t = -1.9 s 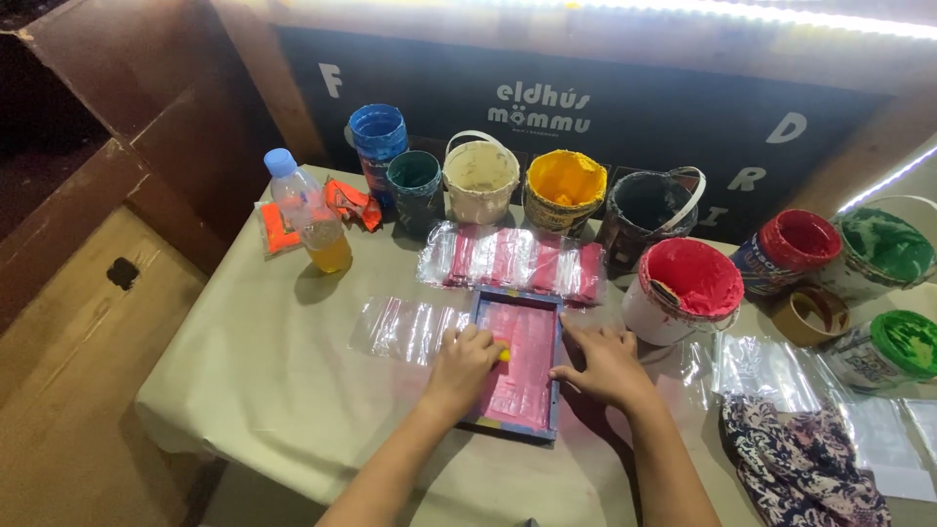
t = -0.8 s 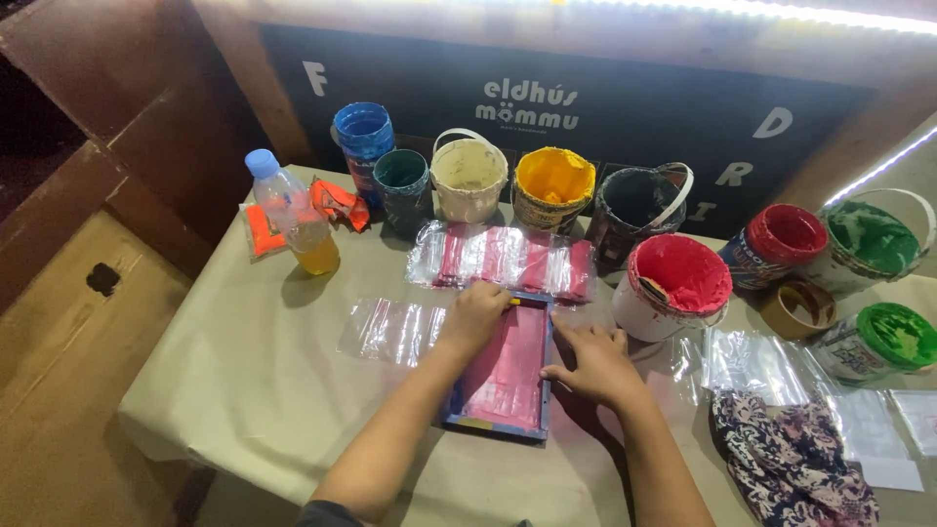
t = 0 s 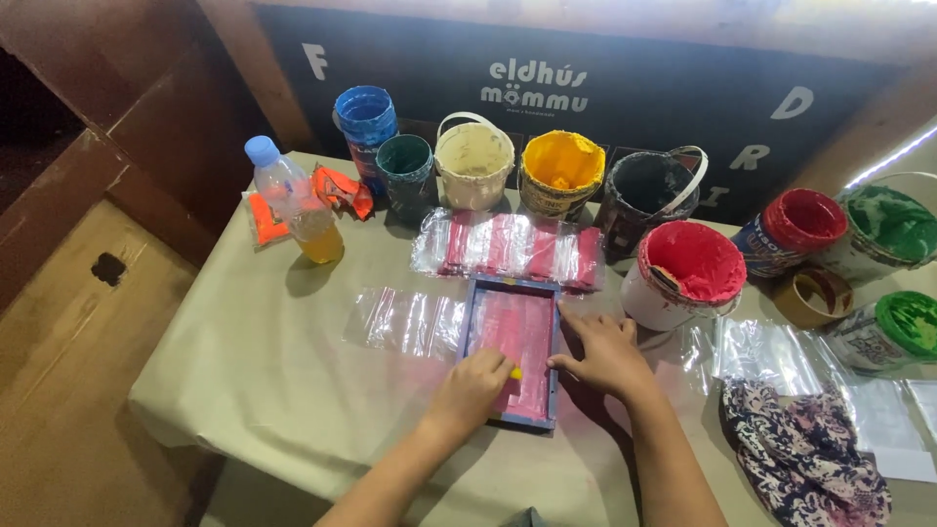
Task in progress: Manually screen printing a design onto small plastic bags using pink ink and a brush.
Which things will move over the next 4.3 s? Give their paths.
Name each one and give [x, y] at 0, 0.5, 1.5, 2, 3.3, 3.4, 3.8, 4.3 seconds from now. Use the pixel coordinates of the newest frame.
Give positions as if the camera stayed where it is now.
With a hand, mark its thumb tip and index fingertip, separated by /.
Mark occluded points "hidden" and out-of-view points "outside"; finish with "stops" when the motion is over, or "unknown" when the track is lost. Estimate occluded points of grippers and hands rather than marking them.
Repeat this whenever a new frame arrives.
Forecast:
yellow squeegee: [509, 372] [505, 341] [525, 365] [521, 391] [543, 360] [542, 370] [538, 399] [527, 330]
left hand: [500, 382]/[505, 371] [496, 351]/[503, 355] [513, 366]/[520, 369] [510, 398]/[514, 392] [527, 360]/[533, 363] [525, 368]/[533, 372] [520, 404]/[529, 399] [516, 338]/[518, 343]

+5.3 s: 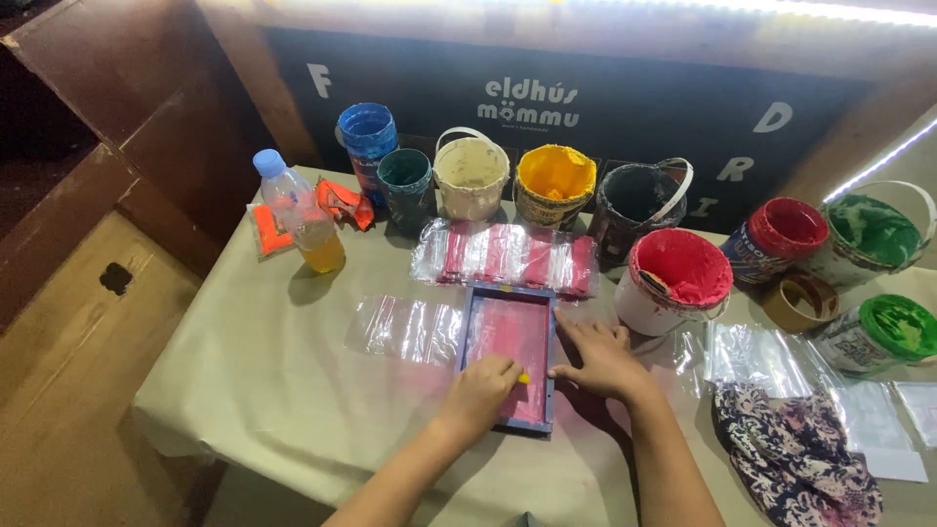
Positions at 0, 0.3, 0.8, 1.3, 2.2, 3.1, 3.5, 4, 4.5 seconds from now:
yellow squeegee: [520, 378] [517, 402] [508, 307] [504, 332] [495, 405] [487, 339] [486, 386] [489, 369] [502, 307]
left hand: [507, 385]/[510, 380] [503, 407]/[508, 400] [498, 314]/[507, 312] [494, 334]/[504, 334] [469, 411]/[480, 414] [484, 340]/[488, 343] [478, 392]/[485, 386] [488, 373]/[488, 382] [499, 307]/[500, 307]

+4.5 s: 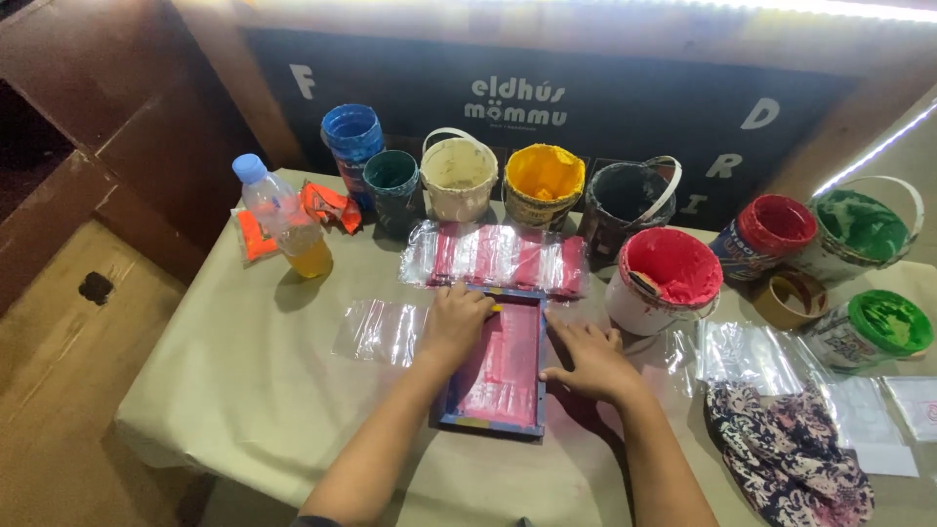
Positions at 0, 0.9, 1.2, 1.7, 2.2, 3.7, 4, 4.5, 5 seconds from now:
yellow squeegee: [492, 307] [488, 404] [487, 392] [507, 298] [505, 341] [525, 314] [522, 349] [522, 408] [531, 326]
left hand: [489, 308]/[490, 308] [461, 414]/[484, 403] [488, 405]/[485, 396] [506, 300]/[505, 299] [504, 339]/[508, 341] [521, 318]/[521, 319] [517, 347]/[519, 348] [510, 411]/[515, 406] [528, 331]/[528, 328]

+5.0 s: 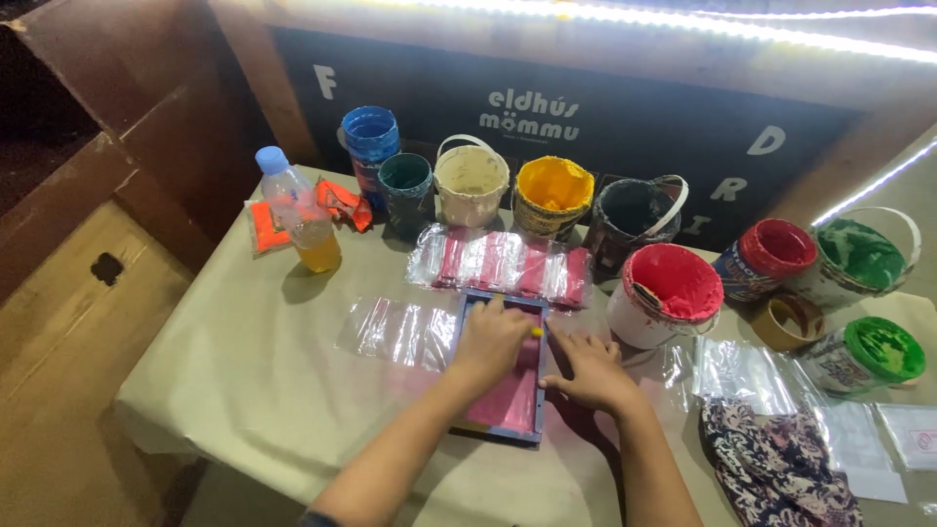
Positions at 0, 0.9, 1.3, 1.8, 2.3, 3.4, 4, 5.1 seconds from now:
yellow squeegee: [531, 332] [529, 379] [524, 418] [516, 348] [513, 313] [499, 431] [488, 421] [488, 421]
left hand: [528, 337]/[528, 334] [520, 377]/[524, 379] [518, 413]/[521, 410] [516, 356]/[512, 364] [513, 318]/[510, 319] [475, 428]/[497, 423] [443, 373]/[442, 365] [419, 357]/[423, 333]
right hand: [540, 383]/[548, 324] [542, 381]/[551, 322] [539, 381]/[547, 320] [541, 384]/[549, 324] [543, 383]/[549, 322] [538, 382]/[546, 320] [549, 349]/[548, 322] [534, 368]/[546, 343]

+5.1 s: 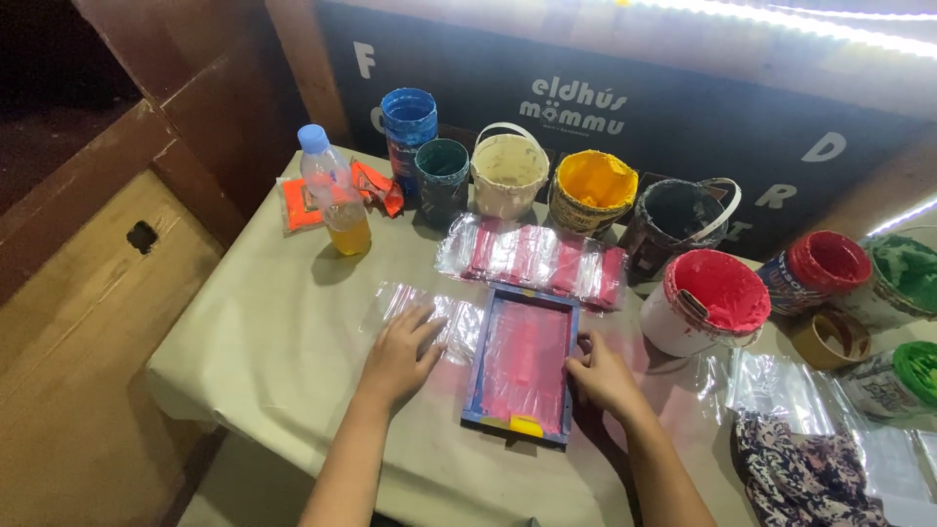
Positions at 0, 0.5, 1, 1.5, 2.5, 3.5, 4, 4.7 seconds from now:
blue screen printing frame with pink mesh: [526, 363] [528, 359] [532, 356] [538, 358] [548, 347] [470, 338] [478, 339] [477, 342]
left hand: [442, 347]/[447, 323] [444, 348]/[447, 325] [444, 350]/[448, 324] [443, 347]/[447, 324] [453, 347]/[451, 323] [427, 335]/[423, 306] [439, 334]/[439, 308] [443, 336]/[439, 313]
right hand: [559, 367]/[572, 342] [567, 364]/[574, 339] [570, 362]/[576, 338] [580, 362]/[579, 334] [594, 350]/[602, 324] [563, 343]/[562, 332] [551, 355]/[547, 340] [546, 360]/[531, 342]

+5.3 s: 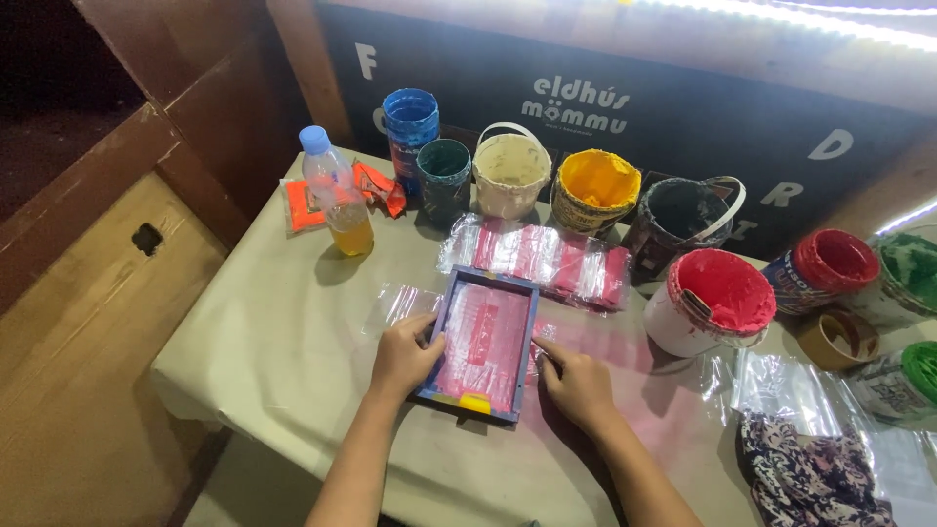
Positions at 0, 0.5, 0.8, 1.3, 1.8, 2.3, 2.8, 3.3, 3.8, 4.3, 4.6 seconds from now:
yellow squeegee: [474, 403] [474, 403] [474, 403] [474, 403] [474, 403] [474, 403] [474, 403] [474, 403] [474, 403] [473, 400] [473, 378]
left hand: [448, 339]/[444, 316] [450, 340]/[445, 318] [450, 342]/[446, 317] [444, 340]/[446, 318] [433, 326]/[444, 320] [424, 332]/[440, 319] [422, 332]/[443, 304] [426, 331]/[442, 308] [427, 331]/[442, 309] [473, 416]/[476, 367] [475, 382]/[478, 375]
right hand: [545, 363]/[534, 343] [544, 365]/[533, 343] [536, 360]/[531, 339] [527, 368]/[529, 345] [516, 372]/[526, 342] [518, 382]/[525, 345] [529, 372]/[519, 290] [525, 371]/[510, 287] [520, 372]/[503, 287] [524, 360]/[501, 289] [518, 370]/[504, 294]

